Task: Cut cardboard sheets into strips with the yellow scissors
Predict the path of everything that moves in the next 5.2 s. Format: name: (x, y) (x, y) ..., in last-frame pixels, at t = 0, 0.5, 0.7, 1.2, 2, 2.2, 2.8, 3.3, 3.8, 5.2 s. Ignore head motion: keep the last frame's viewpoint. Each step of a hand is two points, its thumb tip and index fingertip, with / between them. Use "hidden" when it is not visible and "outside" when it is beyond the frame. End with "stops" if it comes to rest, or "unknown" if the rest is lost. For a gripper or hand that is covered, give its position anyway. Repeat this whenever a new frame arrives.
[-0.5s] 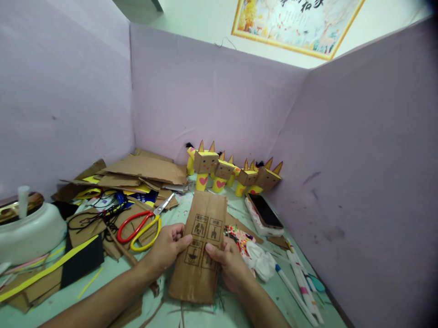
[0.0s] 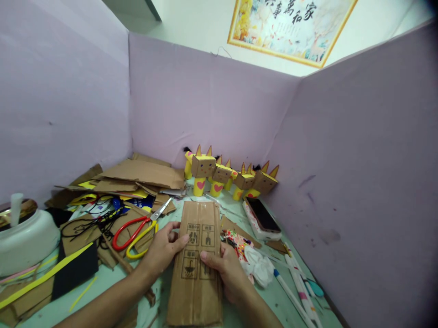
cardboard strip with printed shipping symbols on one side: (198, 261) (202, 246) (198, 250) (199, 245) (204, 272) (204, 274) (210, 260) (209, 258) stops
cardboard strip with printed lines: hidden (199, 246) (183, 253) (168, 219) (165, 223) (167, 222) (179, 235) (172, 225) (172, 224) (179, 227)
left hand: (192, 233)/(185, 227) (206, 269)/(211, 237) (199, 256)/(206, 245) (165, 214)/(163, 204) (157, 209)/(149, 202) (159, 217)/(156, 208) (169, 222)/(169, 215) (163, 217)/(162, 210) (162, 217)/(162, 210) (166, 215)/(167, 211)
right hand: (200, 255)/(196, 242) (206, 248)/(198, 237) (198, 256)/(209, 230) (207, 247)/(208, 237) (214, 269)/(220, 254) (212, 268)/(220, 254) (218, 258)/(223, 251) (220, 259)/(222, 248) stops

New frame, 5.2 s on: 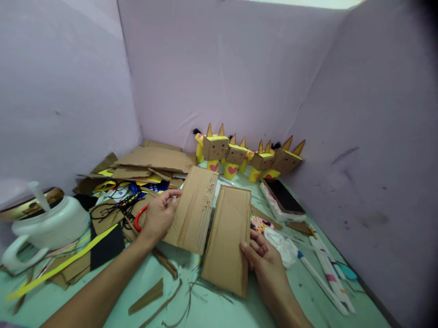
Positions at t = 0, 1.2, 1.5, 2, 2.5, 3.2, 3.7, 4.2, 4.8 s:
cardboard strip with printed shipping symbols on one side: (229, 238) (239, 248) (231, 289) (242, 264) (218, 292) (222, 288) (222, 290) (222, 284) hidden
cardboard strip with printed lines: (194, 210) (207, 226) (213, 231) (220, 242) (227, 236) (231, 234) (230, 234) (226, 230) (231, 230)
left hand: (180, 198)/(181, 195) (194, 213)/(192, 204) (199, 220)/(197, 210) (205, 228)/(203, 216) (205, 221)/(202, 213) (222, 246)/(214, 246) (221, 247)/(211, 251) (219, 241)/(213, 243) (220, 249)/(216, 252)
right hand: (241, 240)/(242, 230) (243, 240)/(241, 230) (243, 239)/(240, 230) (243, 237)/(236, 228) (239, 243)/(238, 227) (244, 238)/(239, 227) (246, 242)/(239, 227) (233, 255)/(231, 234) (235, 255)/(234, 231)

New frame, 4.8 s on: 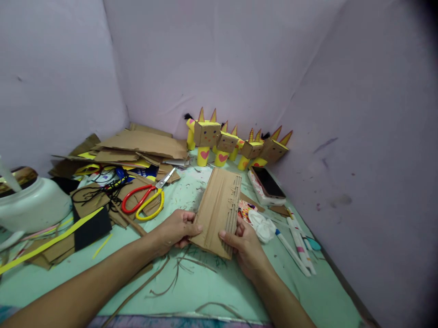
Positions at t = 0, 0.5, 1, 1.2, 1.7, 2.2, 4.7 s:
cardboard strip with printed lines: (218, 211) (218, 211) (220, 209) (224, 213) (226, 218) (217, 223) (170, 178)
right hand: (220, 232)/(221, 212) (220, 231)/(221, 212) (222, 229)/(219, 213) (223, 227)/(217, 215) (223, 224)/(217, 215) (218, 235)/(212, 223) (216, 234)/(211, 221)

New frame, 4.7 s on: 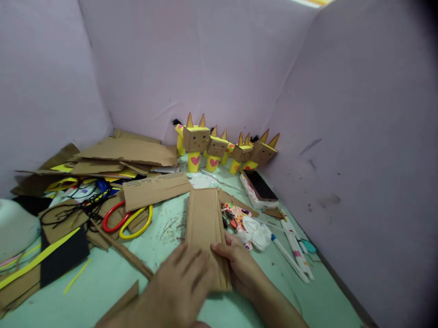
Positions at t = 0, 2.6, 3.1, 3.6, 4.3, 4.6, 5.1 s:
cardboard strip with printed shipping symbols on one side: (206, 235) (227, 209) (221, 215) (190, 230) (189, 242) (189, 241) (190, 237)
left hand: (204, 294)/(210, 261) (183, 303)/(196, 257) unknown
right hand: (210, 252)/(204, 236) (237, 227)/(228, 215) (238, 233)/(227, 217) (205, 256)/(193, 252) (201, 281)/(189, 269) (200, 282)/(189, 270) (203, 263)/(192, 262)

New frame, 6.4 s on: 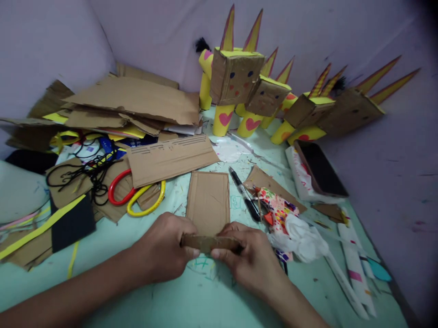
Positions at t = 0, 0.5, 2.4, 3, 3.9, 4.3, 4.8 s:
cardboard strip with printed shipping symbols on one side: (208, 217) (208, 209) (222, 224) (195, 262) (213, 252) (212, 249) (212, 236)
left hand: (194, 250)/(188, 251) (189, 232)/(186, 224) unknown
right hand: (214, 249)/(217, 254) (215, 247)/(224, 220) (213, 258)/(215, 266) outside/(272, 306) (232, 299)/(216, 277) (228, 298)/(211, 273) (225, 269)/(216, 261)

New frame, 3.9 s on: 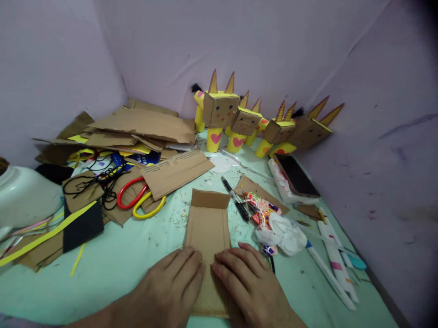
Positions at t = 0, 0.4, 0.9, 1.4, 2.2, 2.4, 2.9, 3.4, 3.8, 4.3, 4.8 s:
cardboard strip with printed shipping symbols on one side: (209, 244) (208, 243) (208, 232) (208, 228) (213, 222) (213, 225) (211, 237) (213, 234) (215, 227) (217, 220) (215, 253)
left hand: (195, 290)/(206, 271) (198, 279)/(208, 268) (198, 255)/(195, 267) (189, 258)/(191, 259) (191, 251)/(188, 248) (188, 252)/(188, 259) (204, 254)/(204, 261) (201, 241)/(206, 256) (188, 244)/(197, 250) (194, 244)/(188, 248) (182, 280)/(193, 287)
right hand: (226, 285)/(212, 268) (222, 280)/(208, 265) (220, 261)/(212, 254) (219, 256)/(217, 257) (219, 249)/(224, 262) (227, 258)/(223, 258) unknown

